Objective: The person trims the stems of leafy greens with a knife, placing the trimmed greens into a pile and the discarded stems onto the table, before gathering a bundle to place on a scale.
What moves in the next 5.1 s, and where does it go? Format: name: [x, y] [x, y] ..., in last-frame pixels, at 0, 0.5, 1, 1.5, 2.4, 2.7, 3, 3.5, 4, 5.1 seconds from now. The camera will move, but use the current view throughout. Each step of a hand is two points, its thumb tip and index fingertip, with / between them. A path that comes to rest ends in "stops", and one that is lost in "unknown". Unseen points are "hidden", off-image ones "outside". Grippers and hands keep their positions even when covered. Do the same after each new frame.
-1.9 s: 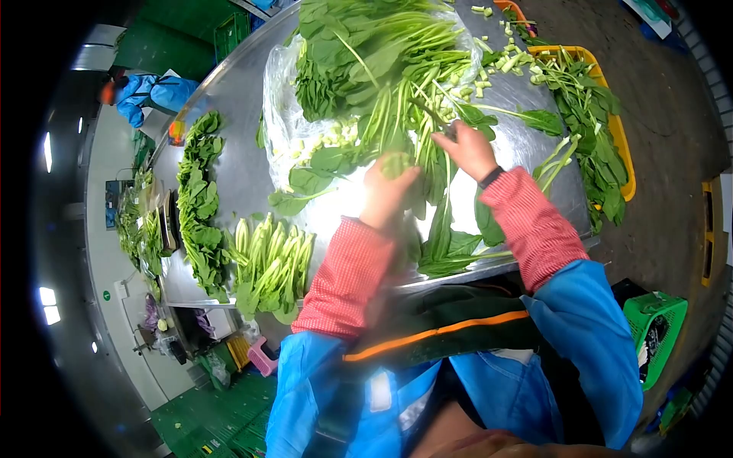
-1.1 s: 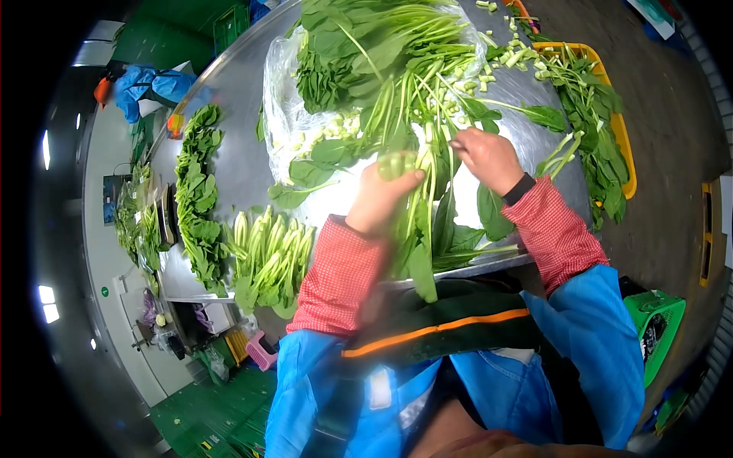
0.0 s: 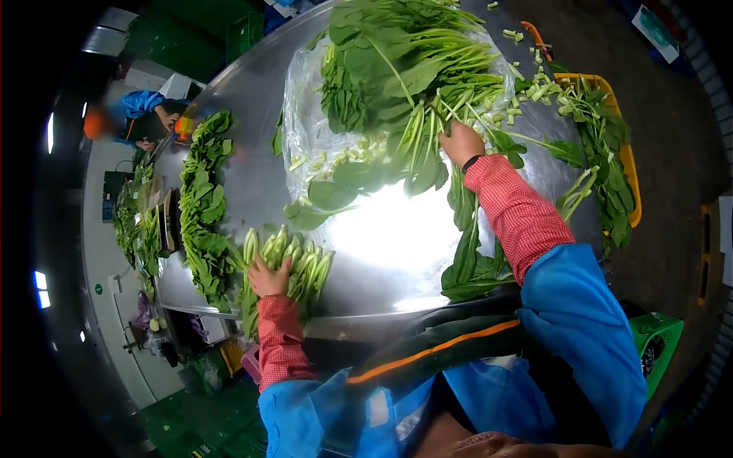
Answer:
curved knife: [447, 126] [446, 198] [482, 158] [410, 169] [439, 178] [466, 181] [460, 165] [470, 128] [443, 97] [498, 159]
handful of leafy stalks: hidden [427, 211] [445, 237] [413, 223] [411, 227] [426, 240] [434, 245] [410, 257] [391, 239] [455, 230]
left hand: [287, 260]/[253, 253] [423, 178]/[419, 174] [437, 201]/[441, 189] [421, 215]/[417, 198] [411, 192]/[413, 188] [436, 206]/[440, 201] [445, 212]/[447, 205] [422, 232]/[424, 225] [400, 211]/[396, 208] [465, 202]/[460, 185]
right hand: [437, 137]/[451, 133] [445, 212]/[445, 201] [473, 189]/[472, 187] [409, 193]/[412, 194] [442, 193]/[448, 190] [468, 182]/[469, 176] [451, 200]/[449, 188] [451, 154]/[451, 157] [441, 113]/[451, 116] [492, 187]/[489, 180]

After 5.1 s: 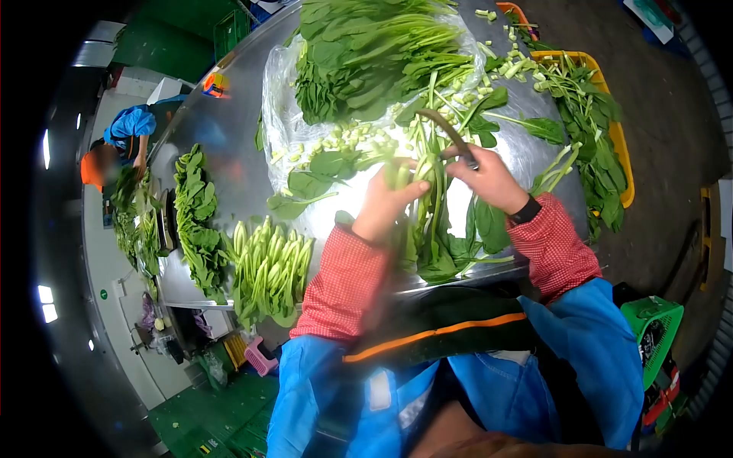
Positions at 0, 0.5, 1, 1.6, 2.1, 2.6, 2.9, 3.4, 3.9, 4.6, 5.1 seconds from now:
curved knife: [455, 137] [437, 156] [413, 161] [352, 220] [300, 267] [305, 263] [304, 263] [303, 258] [297, 252] [234, 226] [238, 226]
handful of leafy stalks: [413, 212] [412, 225] [410, 219] [264, 281] hidden hidden hidden hidden hidden hidden hidden
left hand: [422, 183]/[417, 167] [421, 203]/[423, 190] [422, 212]/[408, 172] [290, 265]/[258, 251] [221, 275]/[217, 263] [224, 262]/[223, 258] [227, 264]/[223, 257] [240, 264]/[238, 260] [243, 260]/[244, 257] [245, 275]/[247, 272] [248, 275]/[249, 273]
right hand: [448, 167]/[447, 159] [432, 193]/[433, 182] [409, 194]/[415, 186] [358, 243]/[363, 241] [303, 284]/[308, 280] [305, 281]/[310, 279] [304, 280]/[309, 279] [304, 275]/[308, 272] [298, 268]/[302, 265] [242, 231]/[242, 224] [245, 230]/[246, 226]

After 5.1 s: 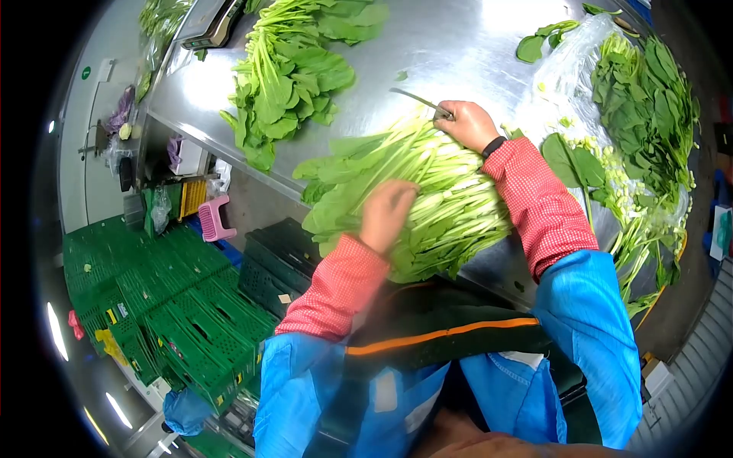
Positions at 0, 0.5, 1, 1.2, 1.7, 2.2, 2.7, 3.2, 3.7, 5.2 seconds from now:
curved knife: [428, 104] [581, 175] [531, 262] [511, 252] [479, 212] [461, 112] outside [327, 15] hidden hidden
pile of trimmed pale-stemmed greens: [410, 197] [410, 197] [410, 197] [410, 197] [416, 196] [410, 127] [285, 24] [311, 25] stops
large bundle of untrimmed greens: [615, 76] [615, 76] [615, 76] [615, 76] [615, 76] [615, 76] [615, 76] [615, 76] [615, 76] [633, 78]
left hand: [410, 192]/[412, 188] [283, 203]/[285, 195] [311, 198]/[306, 201] [376, 152]/[360, 119] [418, 164]/[421, 152] [369, 105]/[387, 66] [237, 30]/[244, 27] [239, 62]/[243, 64] [352, 132]/[351, 108] [625, 88]/[605, 82]
right hand: [440, 122]/[440, 116] [564, 189]/[562, 204] [523, 267]/[522, 280] [503, 260]/[493, 268] [465, 215]/[453, 224] [434, 119]/[430, 115] outside [319, 25]/[331, 7] [492, 190]/[526, 173] [627, 112]/[627, 116]

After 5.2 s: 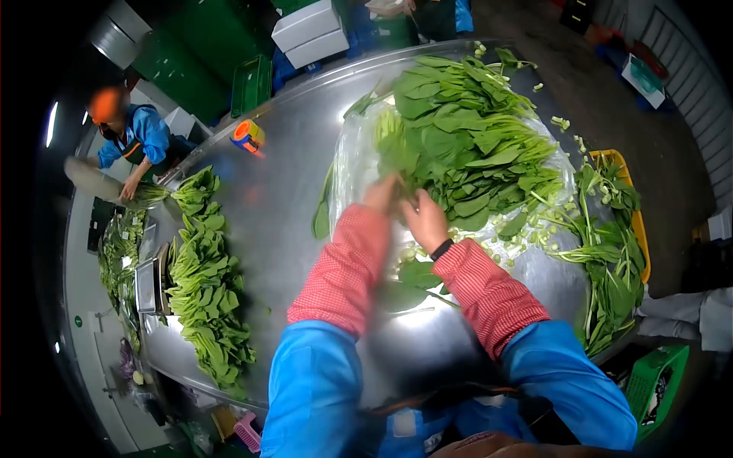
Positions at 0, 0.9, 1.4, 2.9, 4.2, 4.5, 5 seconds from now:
curved knife: hidden [421, 174] hidden [511, 317] [456, 282] [437, 291] [482, 320]
large bundle of untrimmed greens: [401, 149] [393, 162] [375, 306] [358, 309] stops
small bunch of leafy stalks: hidden hidden hidden [475, 373] [448, 393] [405, 393] [457, 394]
left hand: [398, 172]/[392, 178] [399, 174]/[401, 174] [346, 347]/[340, 326] [501, 343]/[499, 325] [431, 345]/[433, 340] [414, 347]/[407, 331] [466, 345]/[466, 339]
right hand: [402, 202]/[413, 198] [410, 198]/[419, 191] [389, 406]/[387, 387] [531, 325]/[535, 319] [452, 305]/[456, 303] [440, 319]/[440, 309] [497, 322]/[501, 317]

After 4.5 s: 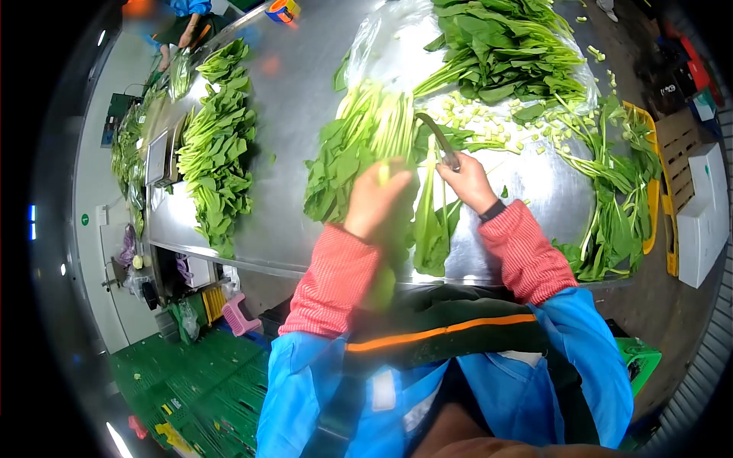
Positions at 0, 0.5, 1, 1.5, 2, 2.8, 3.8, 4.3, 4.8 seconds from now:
curved knife: [442, 140] [481, 169] [479, 141] [442, 165] [420, 85] [522, 114] [449, 114] [445, 74] [500, 153]
small bunch of leafy stalks: [387, 229] [439, 232] [429, 231] [401, 222] [378, 224] [453, 177] [382, 232] [370, 198] [441, 224]
left hand: [407, 173]/[404, 161] [459, 172]/[462, 172] [440, 171]/[441, 168] [413, 170]/[412, 168] [357, 165]/[366, 167] [483, 165]/[482, 139] [388, 195]/[395, 185] [366, 173]/[363, 166] [469, 181]/[470, 166]
right hand: [439, 166]/[441, 161] [496, 176]/[501, 173] [474, 168]/[474, 166] [447, 170]/[446, 163] [412, 105]/[420, 103] [503, 148]/[497, 144] [454, 136]/[468, 113] [432, 107]/[435, 96] [505, 160]/[507, 150]

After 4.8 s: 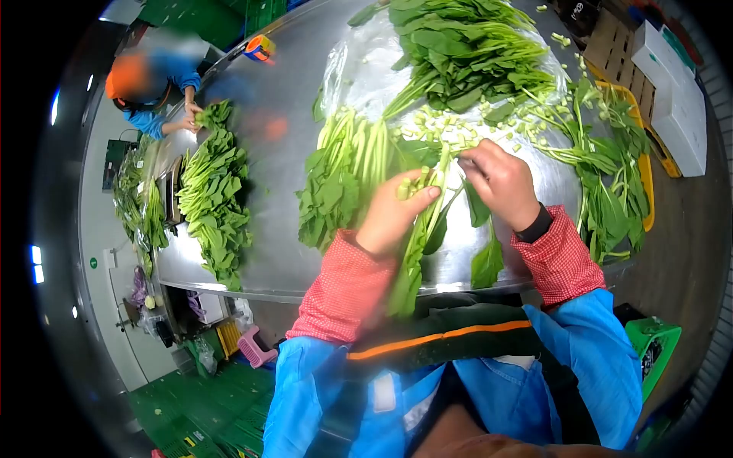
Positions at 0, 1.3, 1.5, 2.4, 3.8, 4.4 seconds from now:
curved knife: [460, 158] [382, 106] [413, 125] [489, 152] [469, 137] [356, 103]
small bunch of leafy stalks: [417, 235] [282, 264] stops
small bunch of leafy stalks: hidden [372, 178] [388, 197] [474, 225] [392, 240] [316, 249]
left hand: [435, 190]/[436, 176] [343, 183]/[328, 161] [395, 164]/[391, 147] [449, 171]/[449, 158] [391, 215]/[397, 207] [322, 227]/[321, 224]
right hand: [466, 164]/[467, 154] [371, 136]/[384, 136] [416, 146]/[418, 136] [486, 189]/[489, 189] [478, 160]/[483, 152] [352, 117]/[368, 107]

